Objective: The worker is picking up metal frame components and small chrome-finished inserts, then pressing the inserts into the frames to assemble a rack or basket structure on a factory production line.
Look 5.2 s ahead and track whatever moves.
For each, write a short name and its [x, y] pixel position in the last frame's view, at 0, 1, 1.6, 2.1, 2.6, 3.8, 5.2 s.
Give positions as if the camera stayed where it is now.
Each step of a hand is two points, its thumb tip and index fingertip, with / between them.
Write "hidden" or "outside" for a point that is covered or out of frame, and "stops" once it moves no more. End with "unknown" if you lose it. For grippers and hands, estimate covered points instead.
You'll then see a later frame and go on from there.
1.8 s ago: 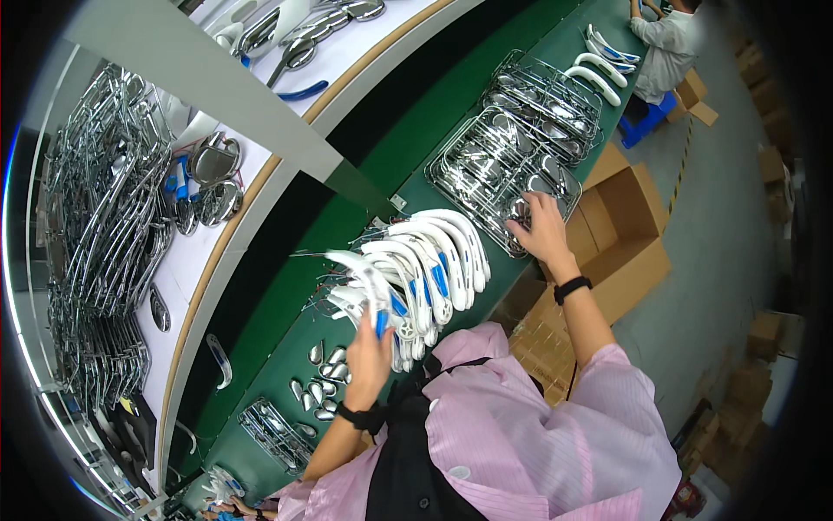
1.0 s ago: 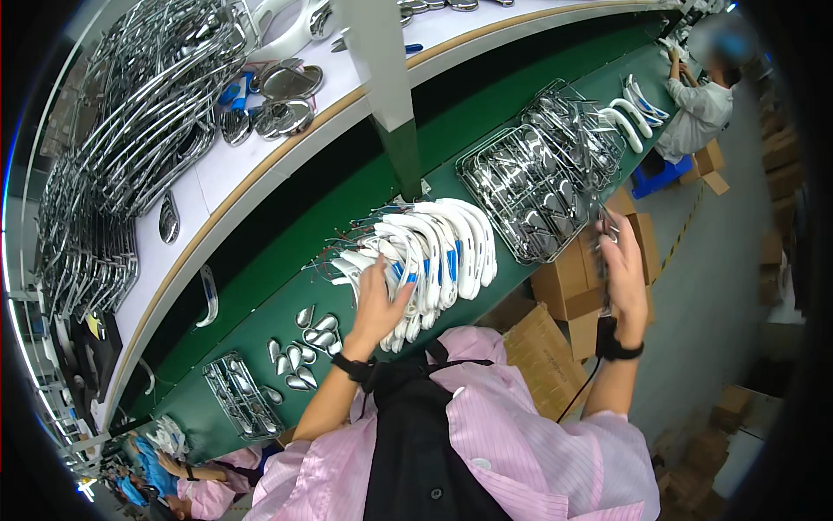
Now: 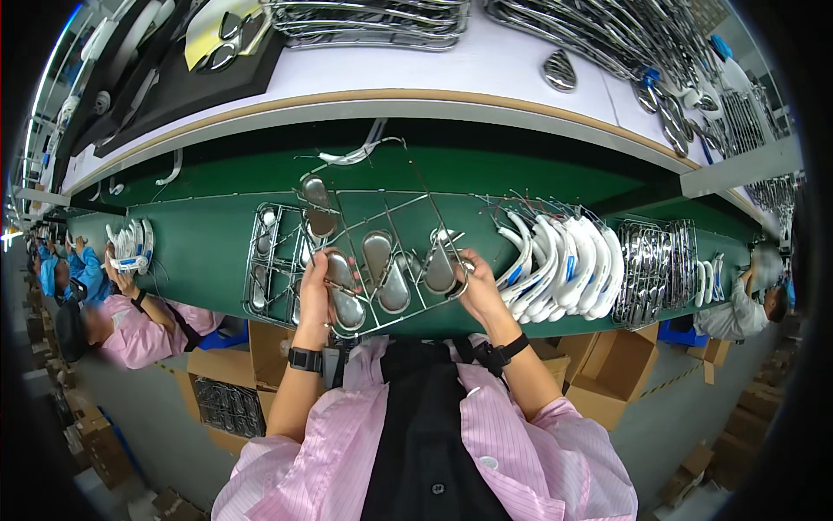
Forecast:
chrome frame with oval inserts: [380, 241] [426, 242] [407, 226] [305, 249] [284, 257] [291, 258] [291, 258]
chrome frame with oval inserts: hidden hidden hidden hidden hidden [671, 300] [430, 245]
left hand: [323, 253]/[337, 249] [371, 232]/[386, 235] [346, 220]/[362, 224] [256, 248]/[274, 258] [239, 251]/[236, 252] [591, 281]/[587, 265] [364, 236]/[389, 237]
right hand: [455, 265]/[452, 255] [441, 254]/[431, 243] [426, 289]/[424, 266] [436, 271]/[438, 263] [501, 284]/[503, 272] [693, 341]/[678, 322] [440, 272]/[435, 263]

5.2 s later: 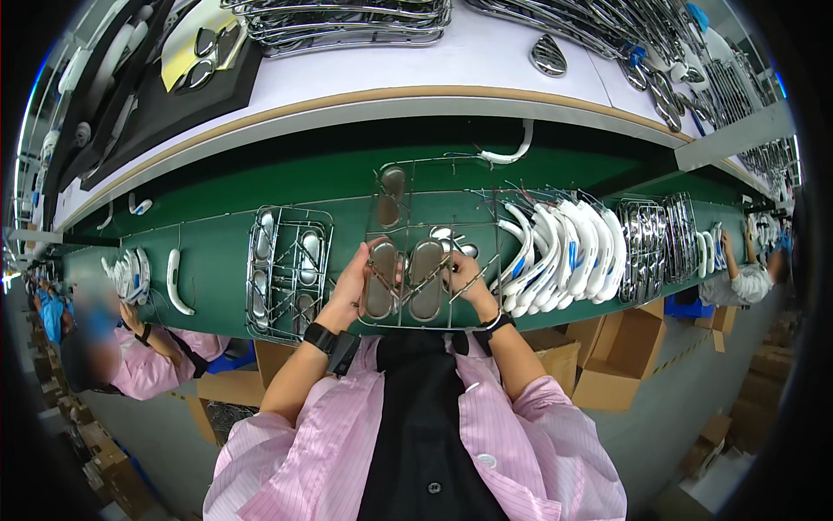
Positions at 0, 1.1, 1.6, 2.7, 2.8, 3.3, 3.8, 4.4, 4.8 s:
chrome frame with oval inserts: [429, 245] [429, 247] [285, 271] stops
white curved handle with blue tape: [517, 152] [517, 152] [517, 152] [565, 146] [558, 158] [349, 287] [317, 218] [311, 278] [306, 305]
oval chrome insert: hidden hidden hidden [480, 219] [480, 219] [447, 230] [471, 225] [416, 276] [415, 286]
left hand: [362, 243]/[387, 242] [348, 244]/[374, 242] [247, 282]/[255, 287] [419, 283]/[395, 250] [437, 276]/[411, 237] [348, 307]/[352, 290] [343, 226]/[351, 211] [387, 252]/[387, 221] [400, 266]/[379, 226]
right hand: [442, 272]/[436, 262] [425, 273]/[418, 266] [443, 277]/[450, 256] [513, 157]/[504, 154] [503, 166]/[491, 165] [458, 222]/[480, 226] [476, 214]/[473, 212] [410, 302]/[418, 260] [407, 317]/[418, 272]

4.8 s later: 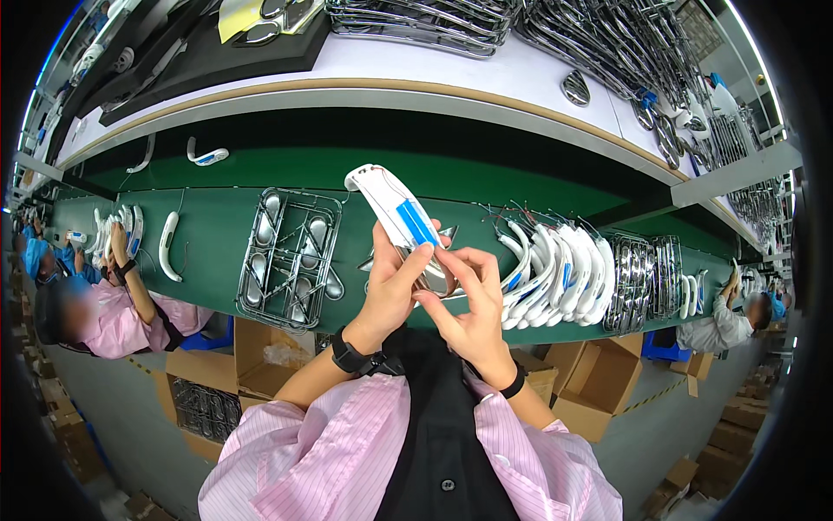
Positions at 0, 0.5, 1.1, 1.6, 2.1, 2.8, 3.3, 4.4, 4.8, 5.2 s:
white curved handle with blue tape: [398, 216] [395, 222] [408, 223] [368, 229] [398, 212] [440, 231] [392, 187] [497, 170] stops
white curved handle with blue tape: [206, 156] [206, 156] [206, 156] [206, 156] [206, 156] [206, 156] hidden [288, 145] [334, 175] [382, 209]
oval chrome insert: [431, 272] [435, 276] [437, 292] [423, 314] [417, 294] [434, 284] hidden hidden hidden hidden
oval chrome insert: hidden hidden hidden hidden hidden hidden [446, 244] [453, 235] [393, 233] [419, 267]
left hand: [425, 247]/[409, 208] [422, 248]/[414, 209] [438, 273]/[440, 212] [421, 317]/[423, 247] [380, 235]/[440, 215] [439, 232]/[467, 257] [413, 181]/[401, 173] [319, 147]/[315, 154] [334, 208]/[374, 191] [415, 245]/[394, 206]
right hand: [423, 297]/[442, 254] [442, 279]/[444, 290] [429, 303]/[414, 300] [414, 335]/[438, 304] [468, 288]/[476, 288] [449, 267]/[450, 268] [445, 240]/[463, 245] [455, 229]/[452, 224] [392, 253]/[411, 213] [413, 287]/[434, 247]

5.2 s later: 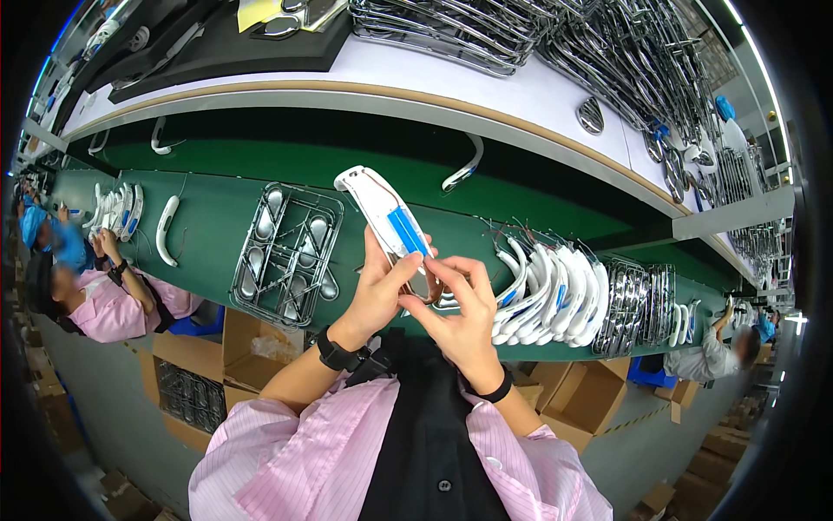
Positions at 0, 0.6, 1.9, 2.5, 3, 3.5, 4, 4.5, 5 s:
white curved handle with blue tape: [389, 224] [421, 229] [417, 160] [573, 188] stops
white curved handle with blue tape: hidden hidden hidden [539, 282] [544, 290] [658, 277] [659, 278] [677, 295] [660, 277]
oval chrome insert: hidden hidden [449, 273] [505, 344] [548, 401] [595, 304] [588, 311] [597, 323] [580, 323]
left hand: [416, 258]/[398, 217] [433, 271]/[428, 220] [412, 176]/[405, 155] [497, 298]/[503, 286] [508, 295]/[507, 287] [571, 265]/[577, 247] [588, 291]/[580, 253] [613, 314]/[606, 275] [586, 280]/[579, 252]
right hand: [410, 299]/[435, 262] [430, 297]/[413, 312] [457, 278]/[456, 257] [512, 344]/[518, 332] [560, 414]/[553, 399] [594, 327]/[615, 303] [584, 332]/[604, 309] [590, 332]/[568, 340] [586, 317]/[596, 309]

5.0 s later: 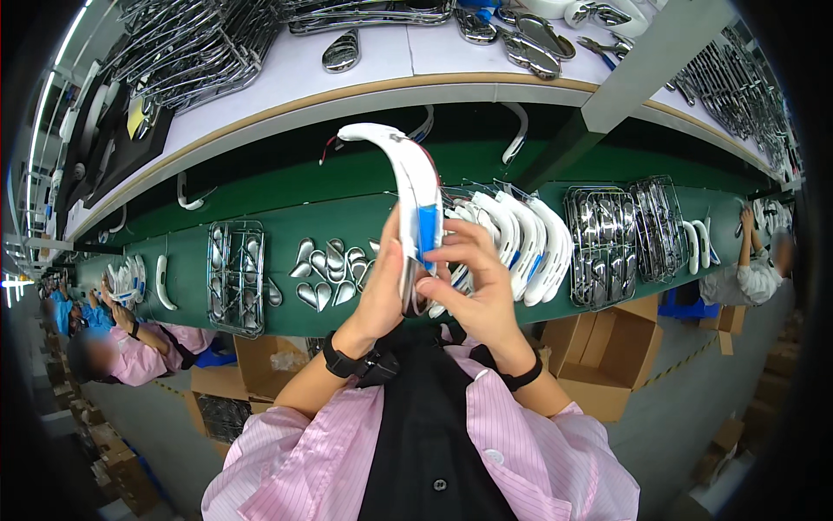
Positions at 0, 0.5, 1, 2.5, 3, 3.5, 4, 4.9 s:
white curved handle with blue tape: [418, 202] [386, 167] [374, 149] [467, 146] stops
white curved handle with blue tape: hidden hidden hidden [467, 235] [545, 268] [509, 238] [407, 151] [460, 135]
oval chrome insert: [414, 287] [376, 234] hidden hidden hidden hidden hidden hidden
oval chrome insert: hidden hidden [382, 254] [461, 273] [470, 294] [444, 297] [386, 218] hidden
left hand: [386, 235]/[411, 201] [384, 203]/[384, 184] [392, 177]/[375, 152] [454, 256]/[446, 212] [460, 273]/[461, 221] [412, 237]/[455, 220] [404, 197]/[394, 180] [469, 262]/[466, 256]
right hand: [424, 278]/[437, 265] [389, 239]/[403, 231] [379, 276]/[379, 270] [453, 301]/[481, 258] [465, 298]/[449, 311] [449, 298]/[459, 279] [410, 242]/[424, 228] [501, 320]/[502, 301]

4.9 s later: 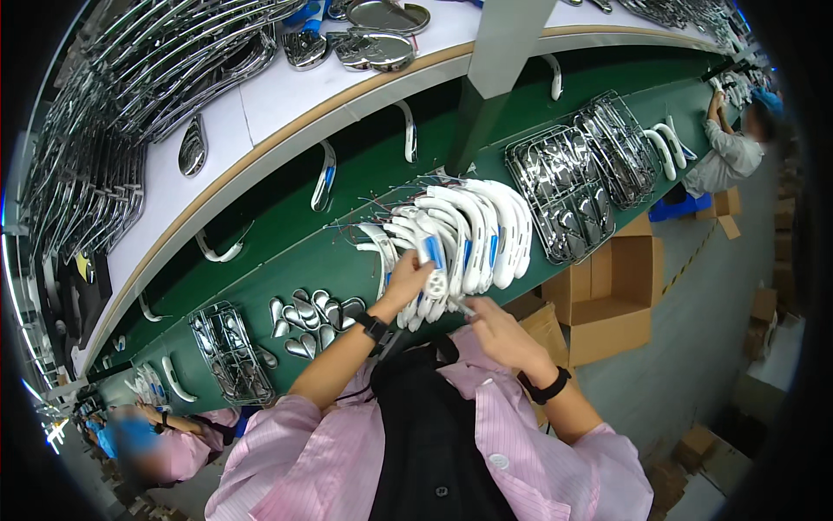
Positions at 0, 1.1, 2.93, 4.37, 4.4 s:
white curved handle with blue tape: [429, 257] [345, 296] hidden [372, 167] [372, 167]
oval chrome insert: [463, 309] [406, 340] hidden hidden hidden
oval chrome insert: hidden hidden [347, 316] [371, 331] [374, 332]
left hand: [430, 265]/[427, 258] [376, 329]/[368, 279] [264, 331]/[259, 323] [347, 319]/[337, 279] [347, 320]/[338, 279]
right hand: [473, 323]/[471, 301] [402, 340]/[415, 335] [361, 313]/[361, 307] [379, 349]/[383, 296] [381, 348]/[389, 289]

